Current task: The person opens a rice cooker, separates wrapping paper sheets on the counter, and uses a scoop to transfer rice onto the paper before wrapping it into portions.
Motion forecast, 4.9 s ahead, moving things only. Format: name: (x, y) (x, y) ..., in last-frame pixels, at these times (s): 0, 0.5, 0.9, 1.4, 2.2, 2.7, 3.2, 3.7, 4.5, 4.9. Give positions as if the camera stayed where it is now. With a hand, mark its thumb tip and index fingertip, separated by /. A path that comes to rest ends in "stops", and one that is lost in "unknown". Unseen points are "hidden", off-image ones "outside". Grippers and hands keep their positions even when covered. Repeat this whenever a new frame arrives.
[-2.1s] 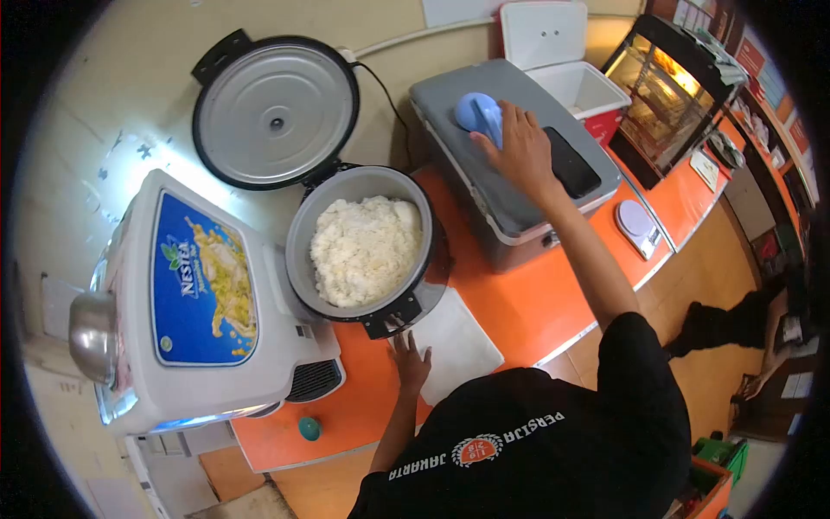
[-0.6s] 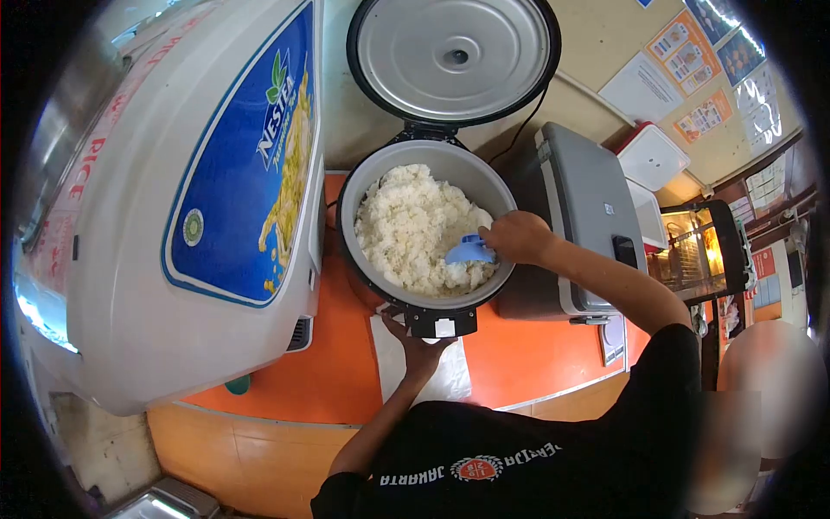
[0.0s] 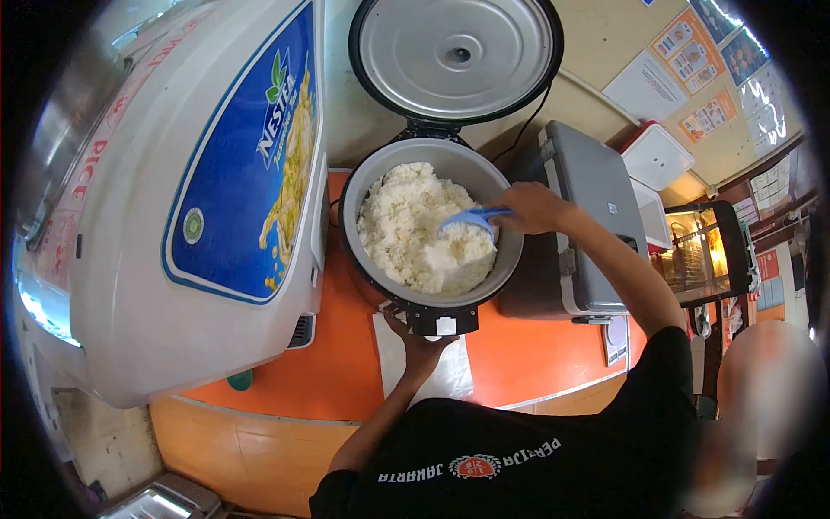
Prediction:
blue plastic rice scoop: (469, 222) (479, 203) (464, 251) (460, 275) (462, 262) (464, 250) (456, 279) (465, 270) (464, 364) (424, 355)
molded ball of white rice: hidden hidden hidden hidden hidden hidden hidden (472, 277) (468, 371) hidden
left hand: (454, 335)/(387, 307) (455, 335)/(388, 308) (455, 334)/(397, 305) (454, 338)/(394, 305) (450, 331)/(413, 304) (452, 336)/(402, 305) (447, 334)/(407, 306) (447, 339)/(417, 308) (415, 385)/(394, 337) unknown
right hand: (499, 234)/(492, 220) (525, 209)/(513, 185) (495, 242)/(491, 229) (488, 265)/(487, 251) (507, 239)/(482, 230) (494, 238)/(488, 223) (484, 264)/(482, 252) (493, 252)/(488, 242) (494, 380)/(485, 377) (459, 379)/(447, 355)

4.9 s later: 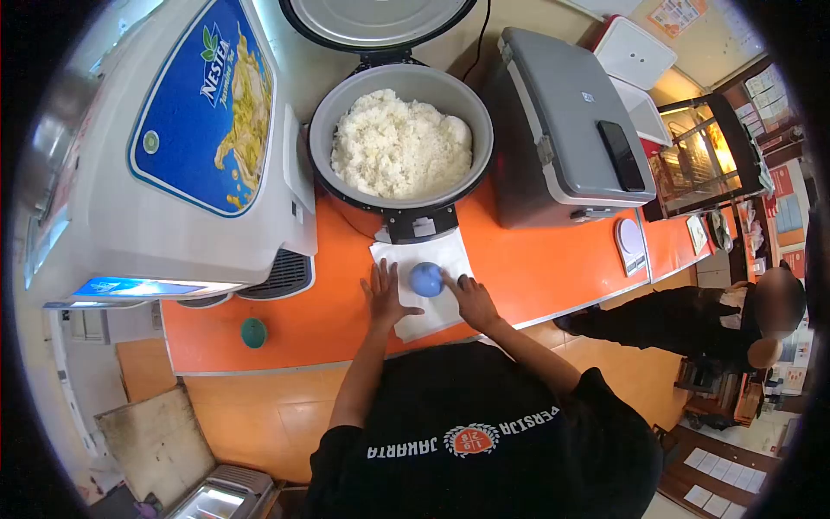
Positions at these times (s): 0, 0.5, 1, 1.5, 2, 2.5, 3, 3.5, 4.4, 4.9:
blue plastic rice scoop: (428, 279) (429, 279) (428, 285) (427, 282) (471, 194) (448, 145) stops
right hand: (462, 295)/(444, 269) (456, 294)/(445, 265) (461, 293)/(434, 269) (465, 293)/(440, 263) (517, 229)/(522, 193) (493, 234)/(494, 222) (463, 322)/(462, 311) (458, 306)/(459, 302) (450, 291)/(450, 287) (448, 290)/(452, 283)

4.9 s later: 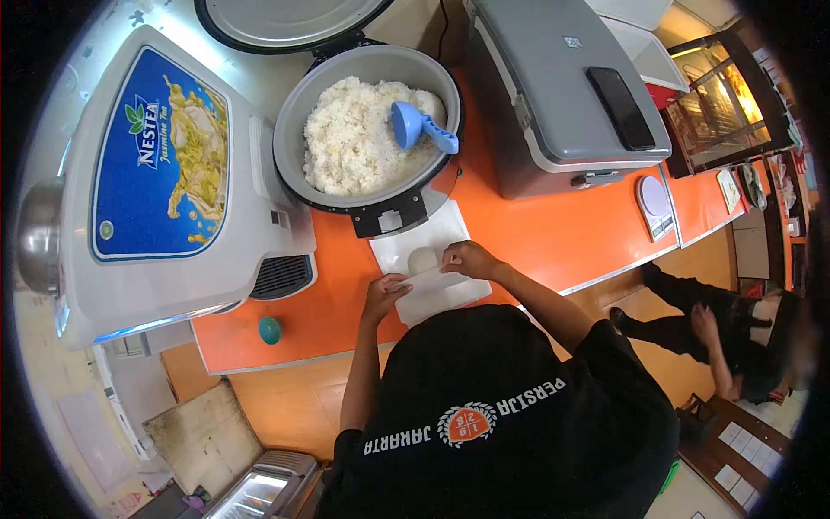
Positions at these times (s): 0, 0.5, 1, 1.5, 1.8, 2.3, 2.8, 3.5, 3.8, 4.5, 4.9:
left hand: (407, 283)/(409, 282) (408, 282)/(406, 278) (396, 276)/(399, 275) (391, 275)/(392, 277) (400, 272)/(399, 274) (388, 272)/(384, 268) (436, 294)/(437, 272) (395, 264)/(393, 258) (397, 258)/(387, 234) (386, 252)/(383, 247) (382, 268)/(383, 264)
right hand: (445, 275)/(449, 267) (452, 277)/(455, 268) (444, 262)/(446, 256) (443, 252)/(452, 254) (435, 262)/(447, 255) (432, 256)/(446, 252) (446, 237)/(446, 214) (450, 237)/(445, 226) (450, 244)/(444, 243) (456, 229)/(450, 225) (460, 237)/(457, 233)

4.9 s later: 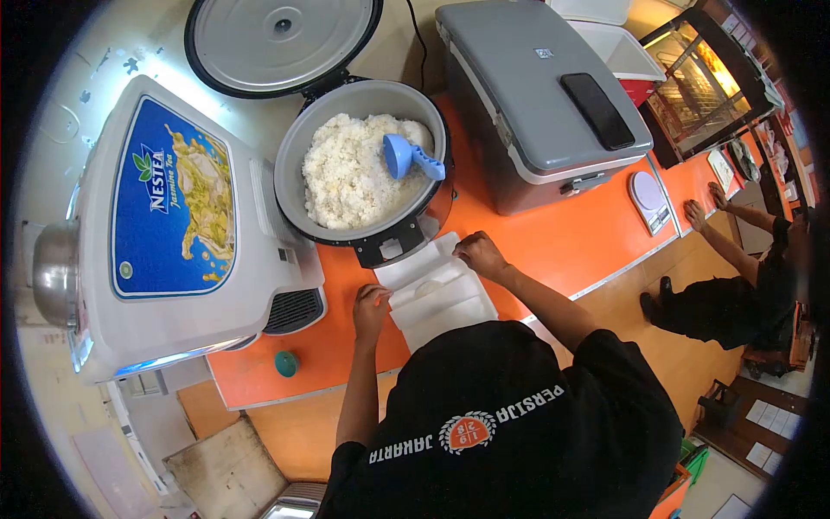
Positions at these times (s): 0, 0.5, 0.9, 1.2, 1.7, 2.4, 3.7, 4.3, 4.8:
white wrapping paper sheet: (423, 276) (424, 282) (423, 284) (430, 297) (431, 305) (432, 305) (429, 298) (427, 288) (427, 289)
left hand: (389, 295)/(389, 291) (394, 306)/(389, 298) (443, 332)/(432, 304) (432, 325)/(428, 303) (390, 323)/(392, 320) (436, 324)/(431, 304) (421, 317)/(409, 298) (416, 304)/(409, 291) (416, 301)/(414, 295)
right hand: (461, 258)/(458, 254) (432, 282)/(433, 279) (440, 296)/(434, 294) (445, 303)/(436, 299) (448, 307)/(436, 302) (452, 305)/(440, 297) (445, 307)/(436, 278) (444, 296)/(437, 270) (435, 299)/(433, 272)

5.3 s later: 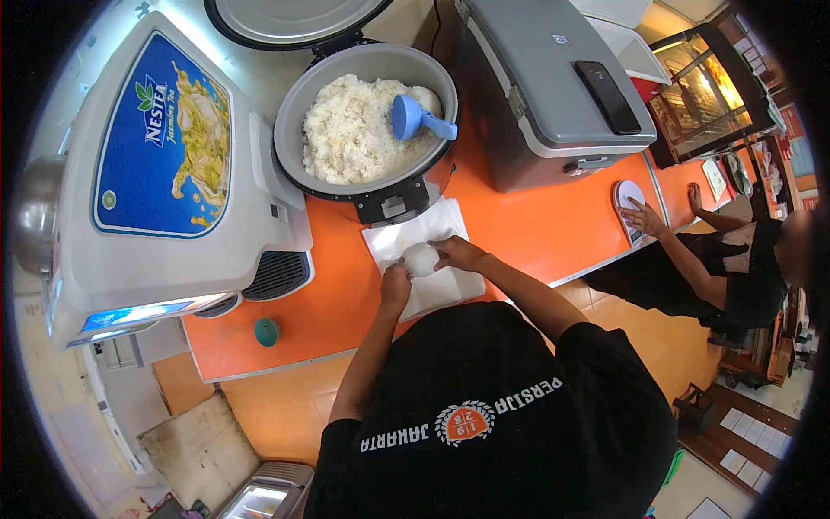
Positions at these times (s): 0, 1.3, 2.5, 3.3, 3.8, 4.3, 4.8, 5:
white wrapping paper sheet: (420, 259) (413, 244) (412, 251) (406, 255) (418, 258) (456, 251) (493, 205) (493, 207)
left hand: (407, 274)/(403, 260) (399, 260)/(387, 233) (391, 248)/(404, 245) (397, 246)/(410, 240) (404, 246)/(421, 241) (438, 254)/(437, 252) (441, 267)/(441, 267) (429, 270)/(426, 265)
right hand: (436, 270)/(428, 244) (429, 259)/(423, 248) (434, 261)/(427, 234) (435, 248)/(419, 224) (418, 272)/(420, 248) (457, 247)/(460, 250) (493, 204)/(510, 202) (520, 196)/(520, 195)

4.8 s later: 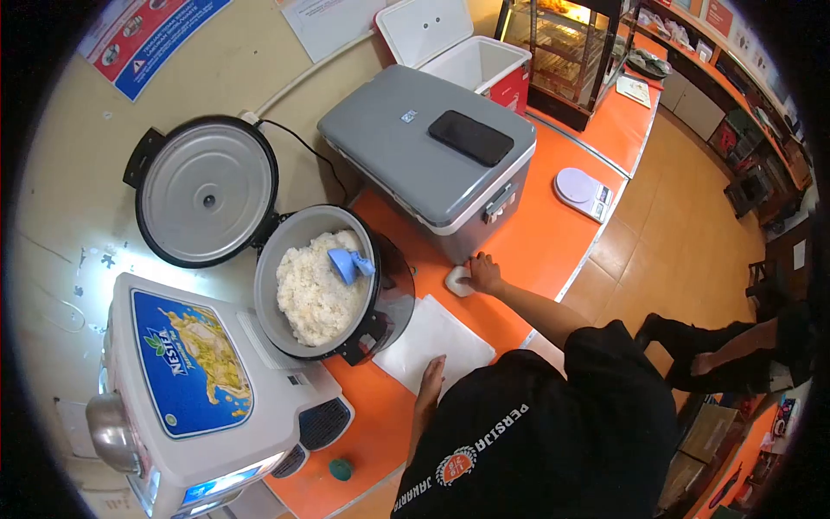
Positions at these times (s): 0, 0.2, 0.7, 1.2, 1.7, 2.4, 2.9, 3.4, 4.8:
blue plastic rice scoop: (346, 265) (346, 265) (346, 265) (345, 265) (344, 248) (357, 279) (353, 291) (322, 263) (351, 292)
left hand: (441, 358)/(445, 355) (437, 363)/(435, 360) (440, 374)/(429, 366) (416, 361)/(408, 356) (374, 350)/(385, 367) (378, 350)/(388, 360) (375, 349)/(382, 348) (378, 349)/(385, 348) (421, 356)/(412, 348)
right hand: (457, 280)/(471, 269) (455, 274)/(457, 271) (450, 153)/(473, 122) (353, 269)/(366, 250) (333, 242)/(334, 238) (348, 266)/(348, 260) (340, 284)/(338, 272) (321, 246)/(306, 247) (331, 276)/(338, 261)

